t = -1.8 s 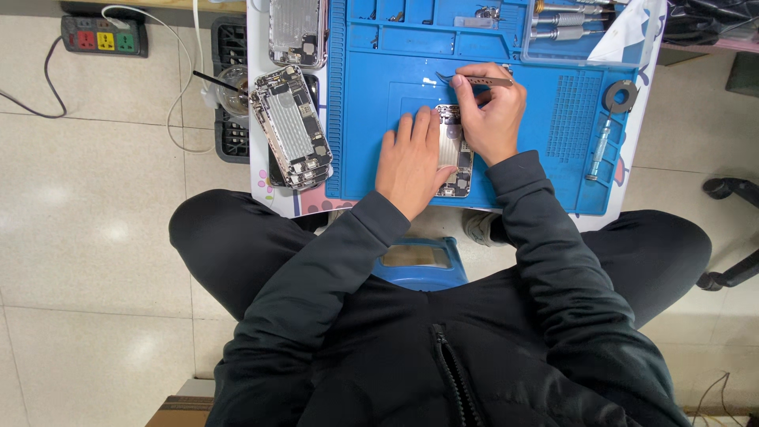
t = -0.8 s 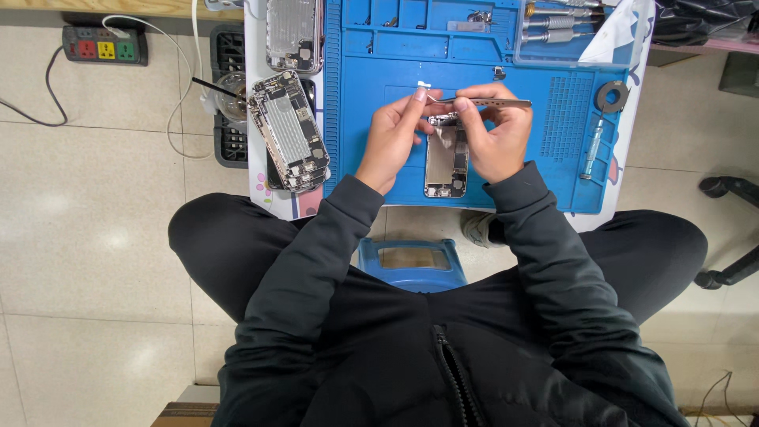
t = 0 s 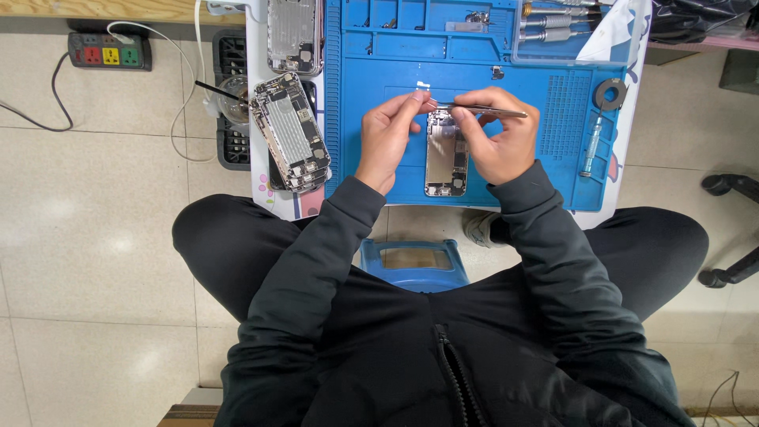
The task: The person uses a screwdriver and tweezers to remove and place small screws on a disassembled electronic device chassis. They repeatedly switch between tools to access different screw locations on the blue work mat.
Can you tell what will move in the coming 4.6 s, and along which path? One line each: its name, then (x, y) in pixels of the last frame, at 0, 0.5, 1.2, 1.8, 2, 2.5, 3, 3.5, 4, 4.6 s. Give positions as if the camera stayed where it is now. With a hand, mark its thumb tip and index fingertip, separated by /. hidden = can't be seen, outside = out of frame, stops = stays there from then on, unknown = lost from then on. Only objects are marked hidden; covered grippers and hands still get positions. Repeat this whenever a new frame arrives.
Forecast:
curved metal tweezers: (484, 110) (539, 123) (534, 106) stops
light blue precision screwdriver: (592, 145) (592, 145) (592, 145) (596, 139) (612, 132) (577, 123) (551, 121) (547, 129) (539, 130) (535, 126)
left hand: (421, 93)/(431, 92) (442, 100)/(439, 93) (448, 112)/(443, 110) (451, 117)/(446, 119) (453, 118)/(448, 121) (461, 128)/(456, 128) (464, 136)/(465, 141) (464, 137)/(464, 141) (464, 137)/(464, 142) (466, 144)/(458, 128)
right hand: (461, 102)/(456, 100) (526, 118)/(531, 99) (524, 125)/(535, 98) (589, 134)/(602, 130) (606, 134)/(616, 134) (543, 125)/(558, 120) (558, 122)/(520, 130) (505, 127)/(508, 134) (500, 129)/(503, 135) (500, 124)/(502, 129)

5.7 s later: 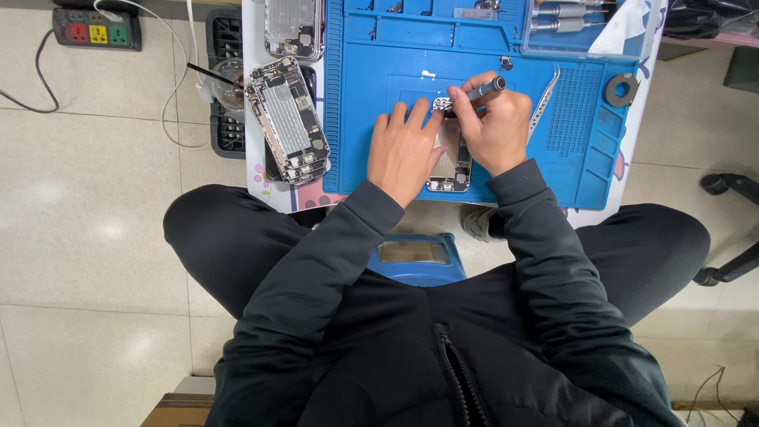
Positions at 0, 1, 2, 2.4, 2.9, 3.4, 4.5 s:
light blue precision screwdriver: (478, 93) (473, 93) (474, 93) (472, 93) (472, 94) (472, 85) (461, 93)
right hand: (453, 89)/(462, 100) (447, 91)/(459, 95) (448, 91)/(458, 98) (447, 92)/(459, 95) (444, 90)/(454, 97) (468, 77)/(465, 83) (453, 93)/(458, 87)

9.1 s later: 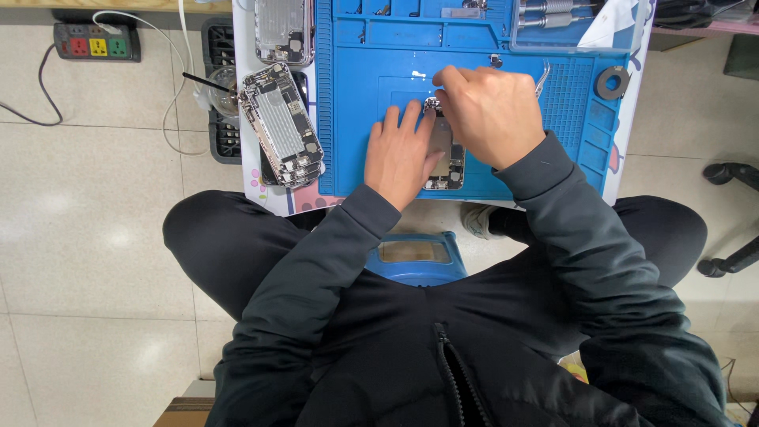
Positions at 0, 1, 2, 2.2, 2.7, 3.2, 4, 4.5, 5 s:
right hand: (439, 88)/(443, 82) (447, 88)/(438, 79) (436, 89)/(438, 75) (435, 88)/(441, 78) (438, 86)/(456, 103) (442, 80)/(460, 109) (444, 81)/(458, 108) (443, 87)/(444, 90) (448, 84)/(460, 101)

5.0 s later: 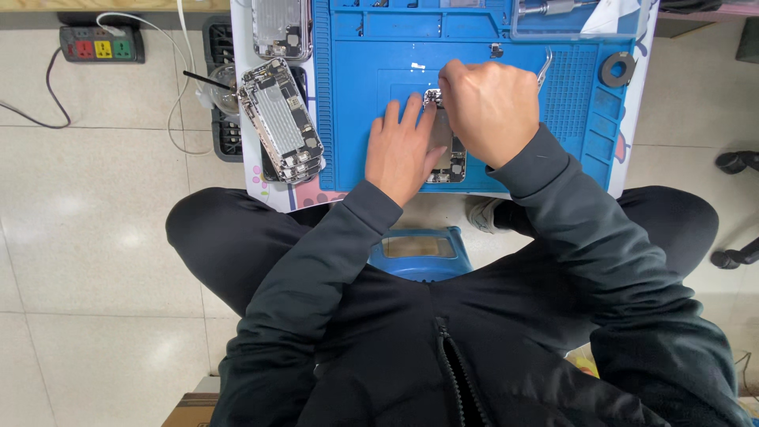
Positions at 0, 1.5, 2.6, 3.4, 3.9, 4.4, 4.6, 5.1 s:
curved metal tweezers: (543, 71) (543, 71) (543, 71) (543, 71) (543, 71) (537, 96) (539, 92) (521, 111)
light blue precision screwdriver: hidden (536, 88) (593, 111) (598, 121) (592, 114) hidden hidden hidden
right hand: (445, 75)/(459, 91) (525, 86)/(536, 77) (592, 108)/(604, 94) (592, 114)/(608, 109) (585, 96)/(602, 98) (533, 83)/(539, 79) (534, 94)/(534, 94) (538, 108)/(529, 112)

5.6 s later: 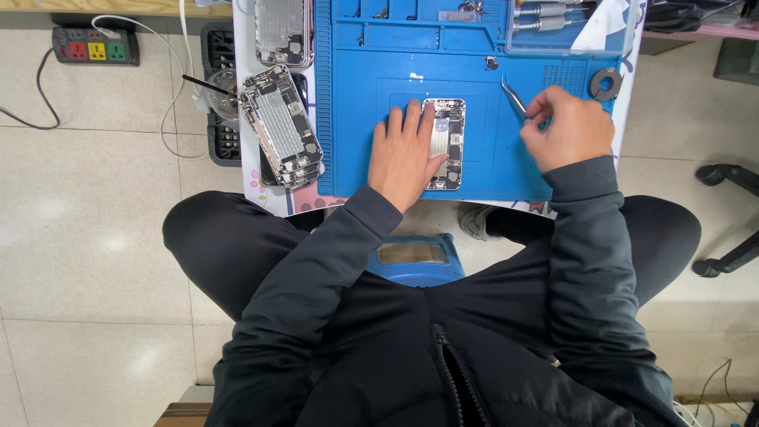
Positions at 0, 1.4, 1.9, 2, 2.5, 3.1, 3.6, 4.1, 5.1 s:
curved metal tweezers: (519, 104) (484, 63) (456, 61) (454, 61) (452, 61) (451, 62) (480, 95) (480, 126) (507, 119)
left hand: (446, 156)/(429, 108) (447, 154)/(428, 103) (446, 155)/(429, 106) (446, 154)/(430, 105) (444, 156)/(427, 121) (444, 156)/(427, 121) (421, 99)/(427, 92) (433, 106)/(439, 112) (438, 105)/(435, 103)
right hand: (535, 122)/(534, 116) (460, 65)/(461, 58) (436, 61)/(435, 56) (435, 62)/(434, 55) (434, 61)/(431, 55) (432, 62)/(430, 55) (457, 97)/(458, 85) (462, 117)/(454, 113) (509, 128)/(502, 114)

